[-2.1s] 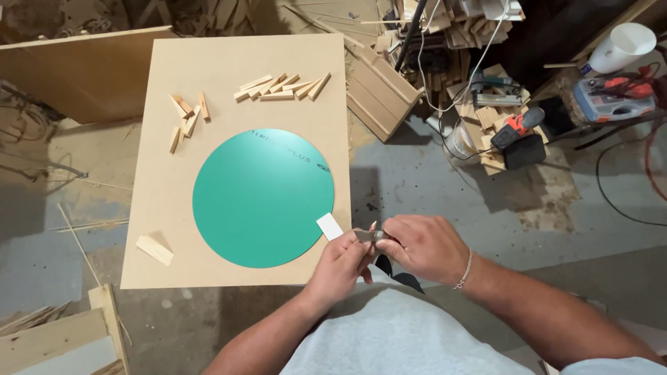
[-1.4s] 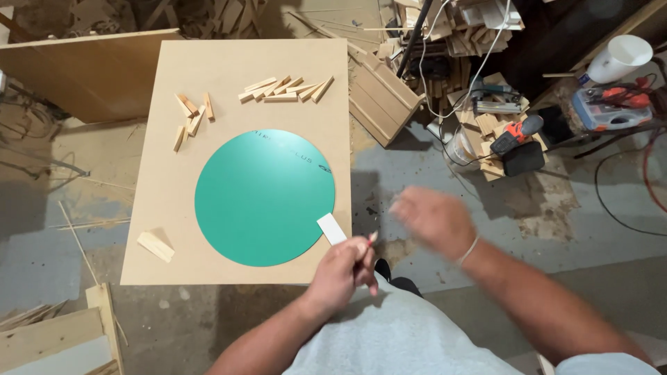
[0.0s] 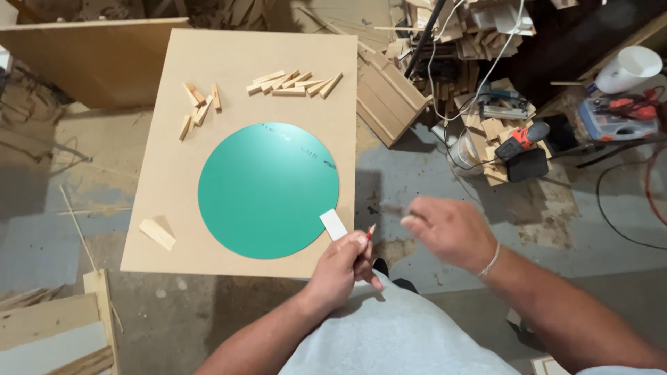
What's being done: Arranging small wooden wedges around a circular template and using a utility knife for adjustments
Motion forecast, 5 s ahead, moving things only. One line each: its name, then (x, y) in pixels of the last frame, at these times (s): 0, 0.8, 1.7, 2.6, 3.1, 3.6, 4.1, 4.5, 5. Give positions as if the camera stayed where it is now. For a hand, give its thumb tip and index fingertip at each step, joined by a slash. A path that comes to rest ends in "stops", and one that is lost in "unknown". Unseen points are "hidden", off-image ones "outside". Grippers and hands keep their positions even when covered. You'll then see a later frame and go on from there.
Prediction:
utility knife: (400, 211) (375, 234) (371, 234) (399, 210) (403, 188) (391, 214) (378, 226) stops
red pencil: (368, 235) (369, 239) (367, 242) (360, 228) (367, 239) (371, 241) (373, 229) (376, 225) (378, 224)
left hand: (362, 241)/(361, 262) (362, 241)/(365, 253) (364, 238)/(370, 248) (357, 233)/(356, 251) (362, 247)/(359, 260) (369, 233)/(378, 247) (372, 233)/(380, 240) stops
right hand: (405, 220)/(418, 223) (379, 239)/(400, 242) (376, 240)/(397, 243) (403, 219)/(415, 223) (405, 195)/(421, 203) (372, 222)/(371, 227) (383, 227)/(390, 235) (381, 230)/(400, 230) (383, 231)/(402, 229)

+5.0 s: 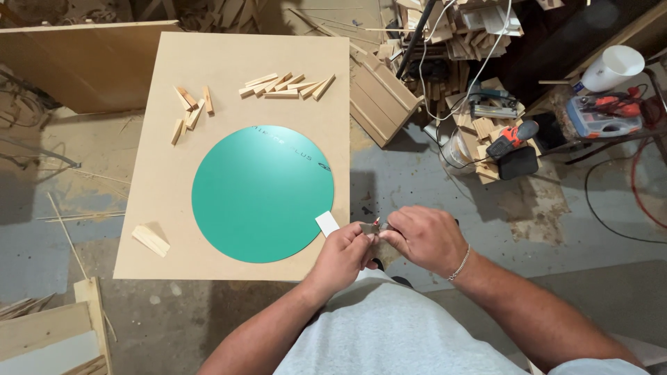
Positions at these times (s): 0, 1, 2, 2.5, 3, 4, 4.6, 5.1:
utility knife: (379, 227) (447, 163) (371, 241) (373, 237) (401, 195) (440, 165) (372, 243) (374, 243)
red pencil: (375, 226) (370, 241) (369, 237) (362, 239) (367, 247) (364, 249) (368, 243) (369, 249)
left hand: (370, 236)/(379, 242) (366, 250)/(367, 266) (364, 247)/(367, 256) (359, 244)/(359, 262) (364, 251)/(361, 272) (360, 254)/(366, 267) (362, 250)/(369, 262) (367, 252)/(373, 261)
right hand: (381, 233)/(399, 231) (448, 172)/(458, 180) (373, 242)/(392, 247) (375, 234)/(385, 239) (405, 203)/(419, 208) (429, 185)/(439, 188) (374, 246)/(394, 249) (377, 248)/(398, 252)

